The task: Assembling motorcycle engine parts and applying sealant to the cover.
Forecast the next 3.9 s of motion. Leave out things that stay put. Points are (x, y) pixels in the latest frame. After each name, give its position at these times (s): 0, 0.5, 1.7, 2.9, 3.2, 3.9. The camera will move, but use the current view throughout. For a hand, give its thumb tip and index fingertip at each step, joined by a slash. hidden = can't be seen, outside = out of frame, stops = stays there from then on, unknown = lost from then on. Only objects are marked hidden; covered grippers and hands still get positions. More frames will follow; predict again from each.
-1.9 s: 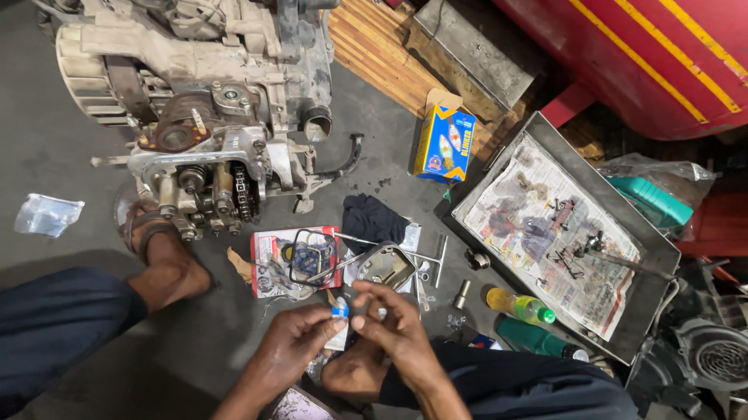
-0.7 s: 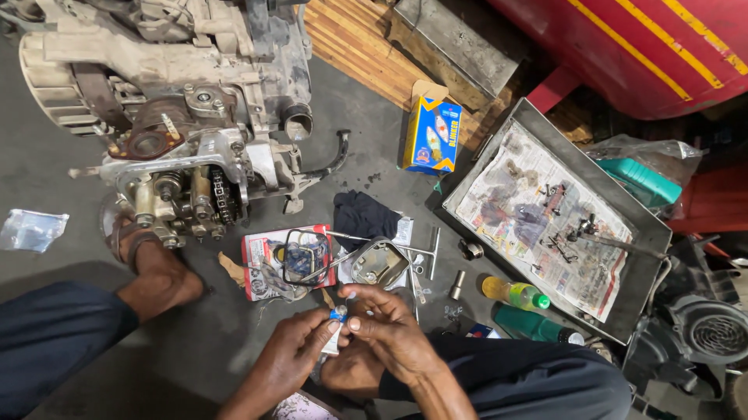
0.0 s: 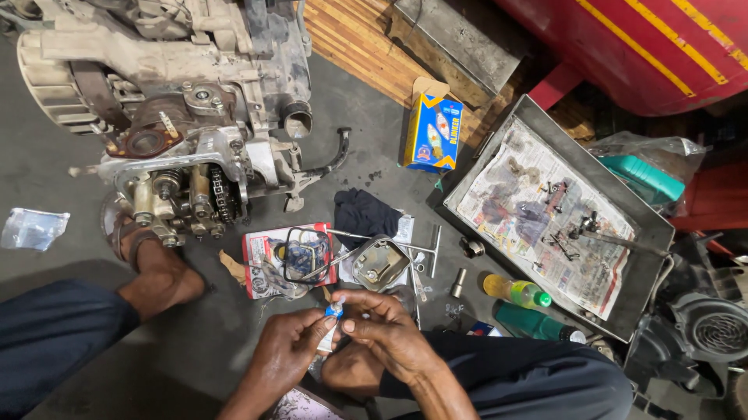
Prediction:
small blue and white sealant tube: (330, 325) (331, 330) (325, 329) (329, 316) (327, 314) (335, 307)
right hand: (345, 327)/(333, 298) (345, 326)/(335, 300) (355, 328)/(342, 303) (343, 313)/(347, 266) (343, 313)/(350, 271) (349, 300)/(355, 264)

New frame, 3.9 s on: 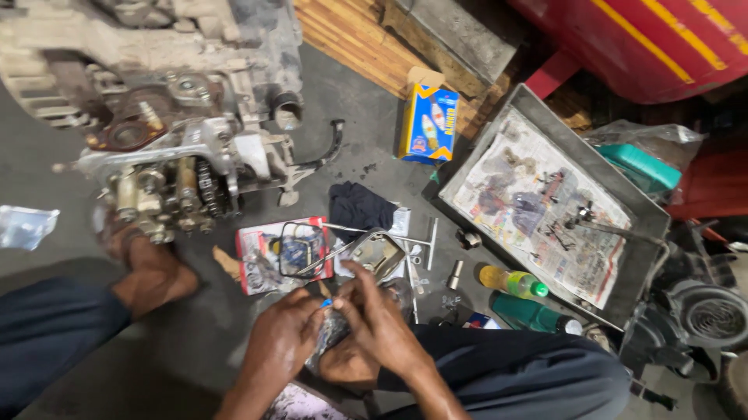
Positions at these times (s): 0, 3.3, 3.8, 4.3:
metal valve cover: (378, 253) (286, 325) (290, 321) (279, 324)
left hand: (324, 315)/(321, 311) (242, 339)/(261, 346) (239, 312)/(244, 309) (222, 312)/(241, 313)
right hand: (339, 298)/(345, 260) (377, 293)/(312, 288) (388, 325)/(323, 326) (402, 307)/(321, 345)

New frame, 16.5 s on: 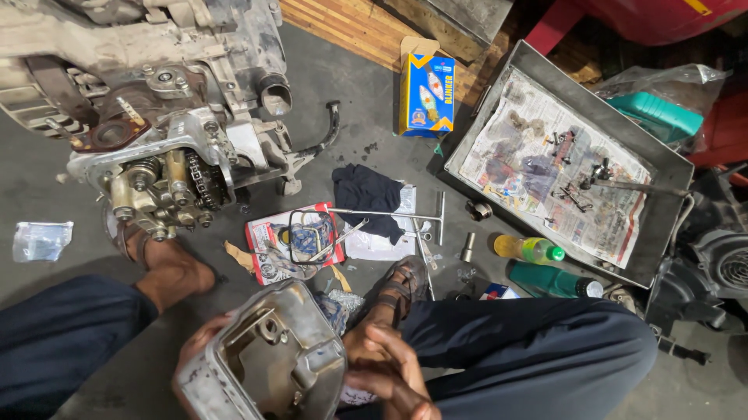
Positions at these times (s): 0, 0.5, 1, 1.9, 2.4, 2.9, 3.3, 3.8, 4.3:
metal valve cover: hidden hidden (285, 341) (265, 338) (349, 248) (351, 241) (357, 243) (358, 274) (354, 276)
black rubber gasket: (311, 237) (311, 237) (297, 245) (353, 271) (411, 297) (426, 276) (436, 263) (423, 250) (372, 261)
right hand: (433, 386)/(372, 337) (415, 271)/(403, 246) (318, 229)/(326, 203) (516, 346)/(539, 298) (456, 295)/(486, 263) (462, 273)/(483, 243) (458, 266)/(473, 241) (453, 257)/(463, 231) (397, 256)/(407, 235)

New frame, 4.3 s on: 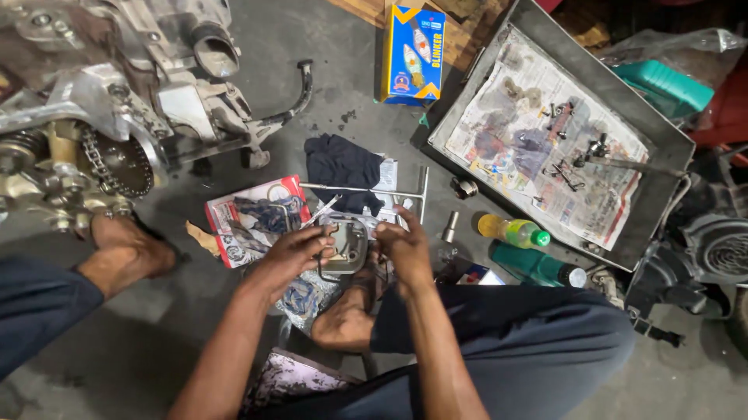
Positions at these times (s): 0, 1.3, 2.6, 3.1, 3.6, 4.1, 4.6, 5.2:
metal valve cover: (344, 249) (344, 249) (344, 249) (344, 249) (339, 249) (344, 240) (342, 292) (286, 362)
black rubber gasket: (355, 237) (336, 245) (335, 242) (335, 246) (337, 246) (343, 237) (332, 295) (262, 393)
left hand: (324, 238)/(335, 233) (315, 235)/(310, 227) (337, 223)/(331, 217) (329, 220)/(327, 216) (330, 222)/(329, 218) (327, 219)/(326, 213) (290, 244)/(307, 246) (269, 397)/(262, 323)
right hand: (382, 231)/(394, 209) (366, 233)/(382, 209) (350, 227)/(369, 202) (360, 234)/(379, 209) (372, 240)/(382, 222) (363, 247)/(382, 217) (373, 259)/(418, 178) (318, 408)/(397, 306)

